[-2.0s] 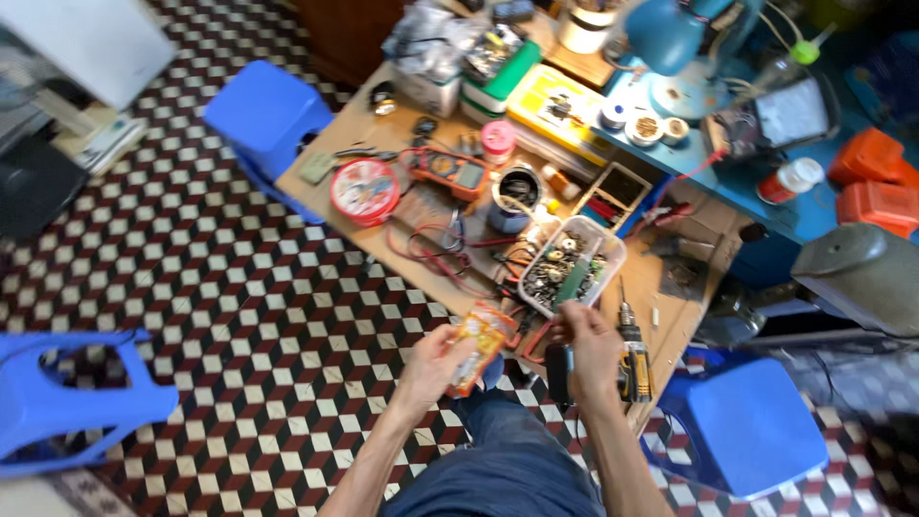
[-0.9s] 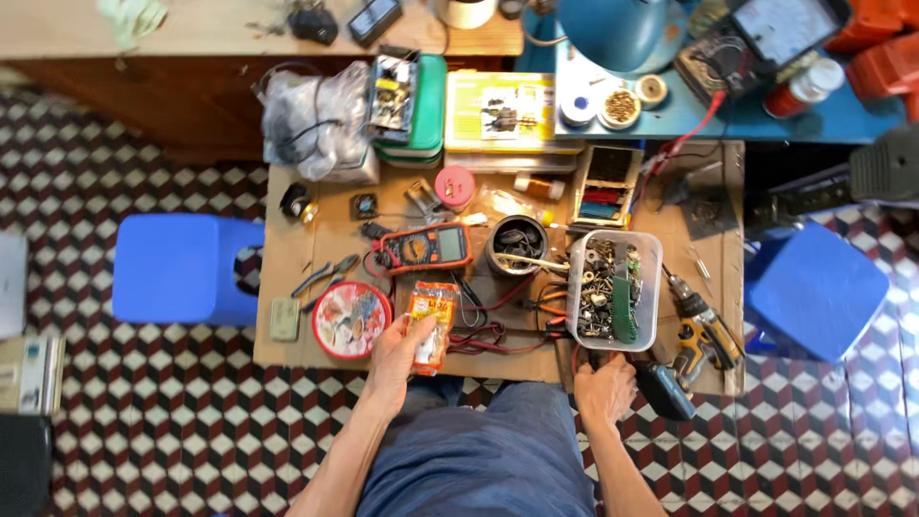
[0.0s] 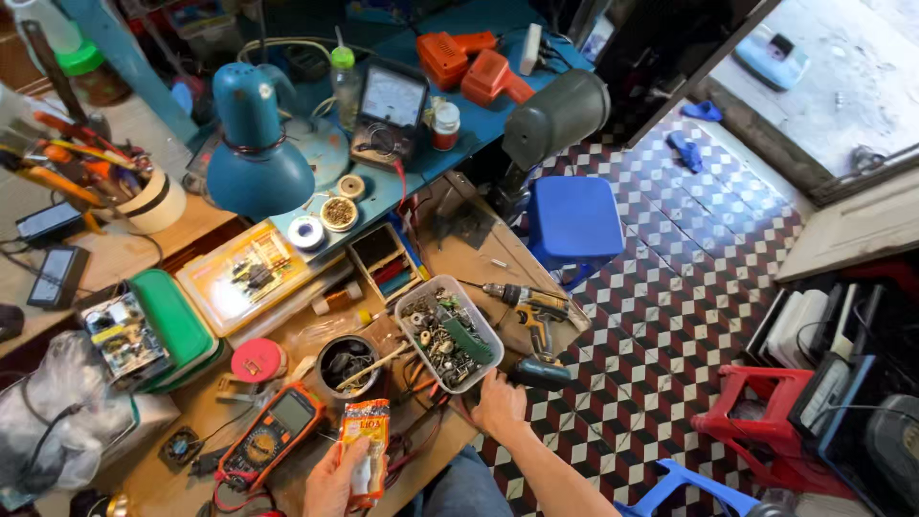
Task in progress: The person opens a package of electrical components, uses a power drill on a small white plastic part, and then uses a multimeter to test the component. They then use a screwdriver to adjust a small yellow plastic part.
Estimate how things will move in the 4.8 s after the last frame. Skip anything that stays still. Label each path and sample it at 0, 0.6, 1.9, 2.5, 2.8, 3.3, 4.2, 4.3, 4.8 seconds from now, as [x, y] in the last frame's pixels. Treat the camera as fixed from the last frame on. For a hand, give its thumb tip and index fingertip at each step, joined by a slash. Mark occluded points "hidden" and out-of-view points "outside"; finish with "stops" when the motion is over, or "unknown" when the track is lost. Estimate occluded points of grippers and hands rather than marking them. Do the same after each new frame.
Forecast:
orange plastic package: [365, 449] [363, 433] [403, 383] [400, 376] [388, 378] [378, 398] [304, 427] [331, 417] [378, 416]
red-handled scissors: [468, 408] [497, 432] [502, 434] [489, 421] [485, 419] [472, 427] [525, 438] [520, 433] [472, 391]
white electrical plug body: hidden hidden hidden hidden hidden hidden [301, 438] [329, 431] [374, 436]
left hand: [363, 437]/[374, 431] [359, 428]/[370, 422] [403, 394]/[409, 376] [397, 385]/[408, 366] [376, 388]/[386, 374] [370, 412]/[382, 394] [306, 453]/[318, 419] [329, 447]/[344, 423] [375, 455]/[384, 438]
right hand: [479, 408]/[495, 375] [496, 458]/[521, 437] [466, 448]/[492, 451] [454, 436]/[479, 440] [449, 431]/[470, 437] [430, 436]/[462, 454] [504, 460]/[530, 474] [495, 450]/[517, 471] [466, 422]/[486, 406]

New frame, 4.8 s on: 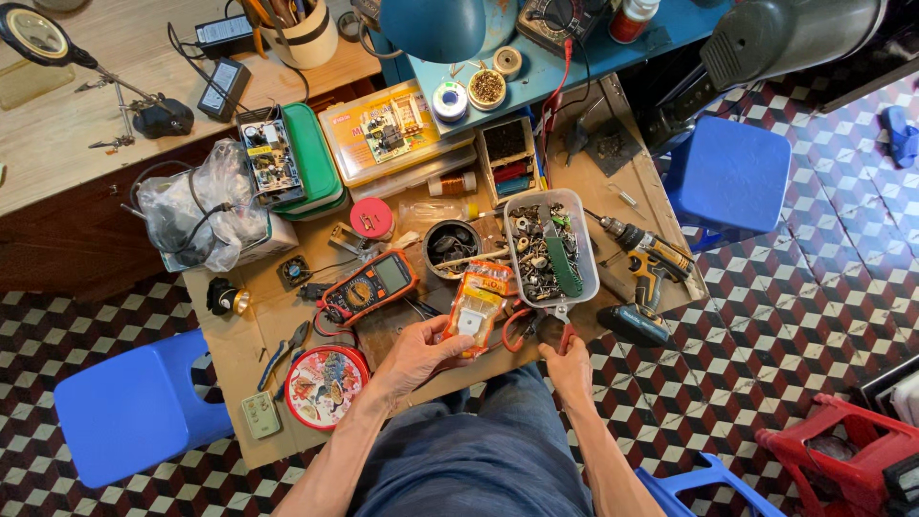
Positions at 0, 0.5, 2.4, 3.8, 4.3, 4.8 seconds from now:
orange plastic package: [478, 306] [446, 307] [335, 243] [378, 323] [409, 321] [425, 326]
red-handled scissors: [551, 322] [618, 368] outside hidden hidden hidden
white electrical plug body: [470, 322] [441, 324] [363, 265] [405, 326] [420, 314] [423, 321]
left hand: [467, 338]/[475, 327] [441, 341]/[450, 329] [359, 283]/[364, 270] [363, 305]/[373, 292] [384, 323]/[380, 300] [381, 309]/[397, 307]
right hand: [541, 346]/[564, 340] [602, 389]/[616, 380] outside [427, 336]/[417, 330] [428, 324]/[422, 313] [445, 333]/[443, 343]

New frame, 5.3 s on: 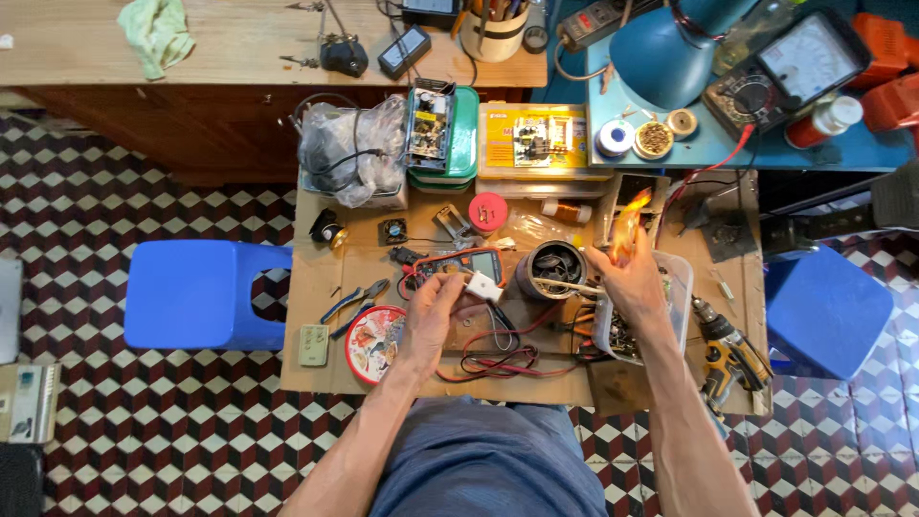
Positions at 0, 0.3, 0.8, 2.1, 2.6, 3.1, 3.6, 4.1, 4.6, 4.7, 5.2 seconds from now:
orange plastic package: [629, 227] [772, 155] hidden hidden hidden hidden hidden hidden hidden hidden hidden
white electrical plug body: [484, 287] [504, 285] [555, 328] [548, 308] [546, 325] [572, 323] [565, 327] [519, 363] [491, 358] [489, 357] [484, 347]
left hand: [454, 275]/[470, 279] [473, 284]/[486, 282] [550, 325]/[552, 314] [542, 320]/[540, 298] [545, 340]/[543, 291] [547, 337]/[544, 309] [539, 328]/[541, 323] [498, 346]/[501, 348] [481, 360]/[494, 357] [478, 360]/[491, 356] [474, 356]/[486, 351]
right hand: [596, 254]/[621, 234] [543, 283]/[537, 275] [571, 333]/[570, 316] [581, 326]/[570, 316] [568, 326]/[564, 317] [594, 328]/[593, 313] [586, 332]/[582, 319] [538, 367]/[533, 353] [533, 358]/[529, 344] stops

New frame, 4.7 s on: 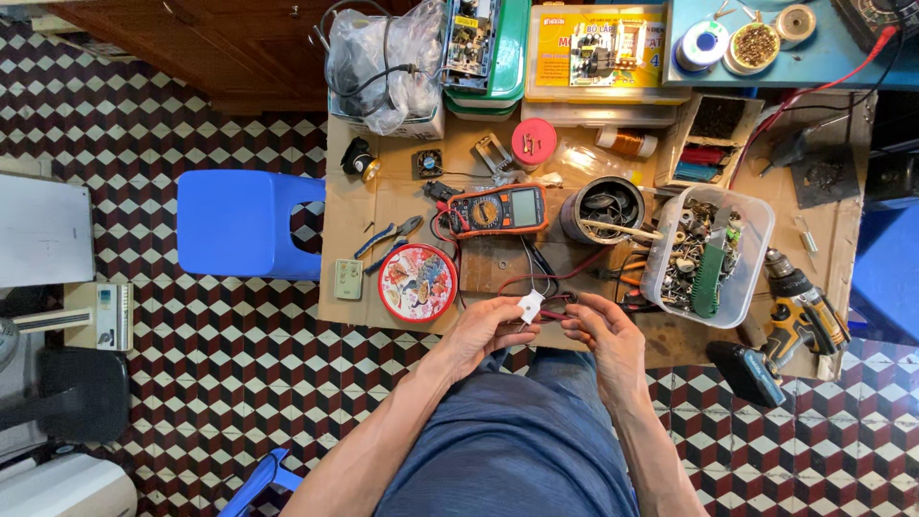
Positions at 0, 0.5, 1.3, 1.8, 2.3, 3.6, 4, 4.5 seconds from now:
white electrical plug body: [530, 306] [526, 295] [513, 277] [507, 223] [421, 276] [493, 229] [496, 233] [491, 254]
yellow and black cordless drill: [795, 314] [795, 314] [795, 314] [795, 314] [807, 308] [648, 338] [624, 326] [575, 330]
left hand: [518, 308]/[533, 305] [514, 304]/[528, 299] [501, 283]/[518, 284] [500, 232]/[511, 230] [424, 286]/[432, 276] [490, 240]/[501, 233] [495, 244]/[503, 235] [489, 265]/[492, 255]
right hand: [585, 309]/[580, 296] [583, 312]/[576, 301] [579, 325]/[572, 316] [761, 373]/[756, 365] [762, 312]/[771, 314] [609, 354]/[617, 322] [584, 345]/[592, 317] [555, 364]/[562, 336]

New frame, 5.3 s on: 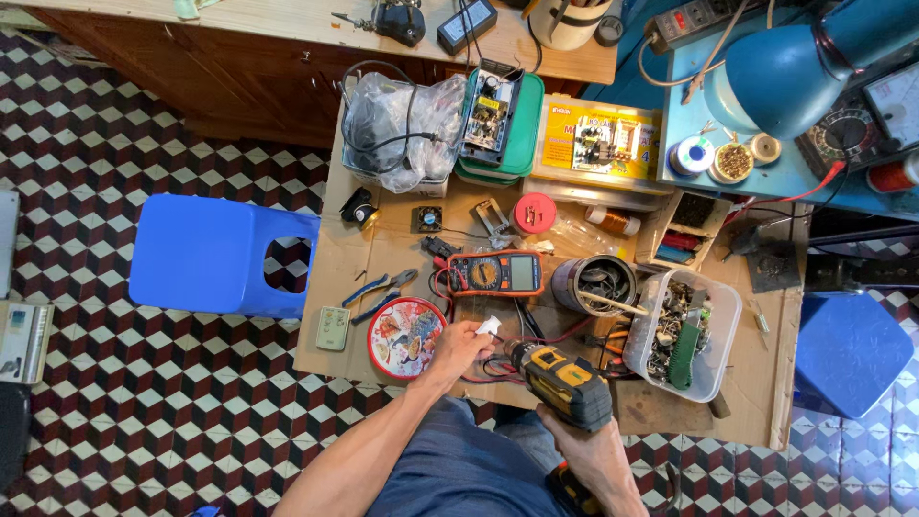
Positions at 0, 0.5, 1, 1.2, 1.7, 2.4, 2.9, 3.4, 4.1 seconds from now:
white electrical plug body: [488, 327] [490, 319] [488, 312] [491, 312] [494, 311] [487, 307] [489, 314] [490, 312] [485, 301]
yellow and black cordless drill: [563, 385] [560, 368] [554, 354] [557, 354] [558, 354] [573, 365] [574, 369] [578, 372] [673, 434]
left hand: [488, 335]/[489, 331] [489, 328]/[491, 323] [487, 321]/[486, 314] [489, 320]/[489, 311] [492, 320]/[491, 311] [487, 316]/[484, 302] [483, 323]/[488, 300] [486, 323]/[485, 304] [484, 311]/[479, 298]
right hand: [540, 410]/[550, 411] [538, 393]/[545, 397] [528, 379]/[536, 384] [530, 376]/[536, 381] [531, 375]/[538, 384] [547, 381]/[549, 393] [548, 387]/[550, 392] [552, 390]/[553, 395] [636, 447]/[632, 433]

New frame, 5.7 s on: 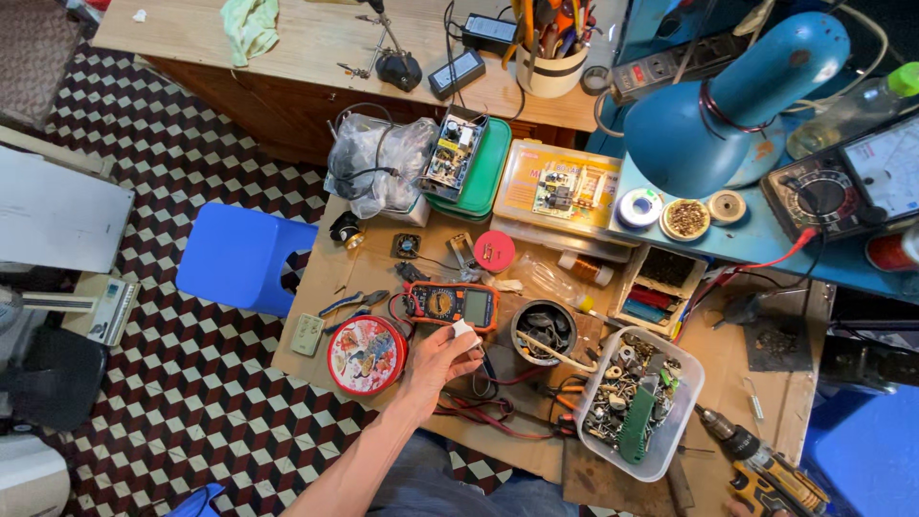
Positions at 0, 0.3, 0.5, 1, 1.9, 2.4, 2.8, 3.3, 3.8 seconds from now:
white electrical plug body: [464, 332] [453, 336] [456, 348] [435, 343] [418, 332] [424, 340] [429, 340] [420, 337] [395, 313]
white plug cover half: hidden hidden hidden hidden [424, 334] [461, 357] [442, 348] [443, 351] [428, 339]
yellow and black cordless drill: hidden [755, 472] [727, 479] stops
left hand: [468, 335]/[475, 331] [447, 335]/[462, 331] [449, 346]/[466, 343] [425, 350]/[452, 344] [403, 327]/[434, 332] [411, 330]/[435, 338] [419, 331]/[438, 335] [410, 333]/[424, 333] [384, 306]/[396, 300]

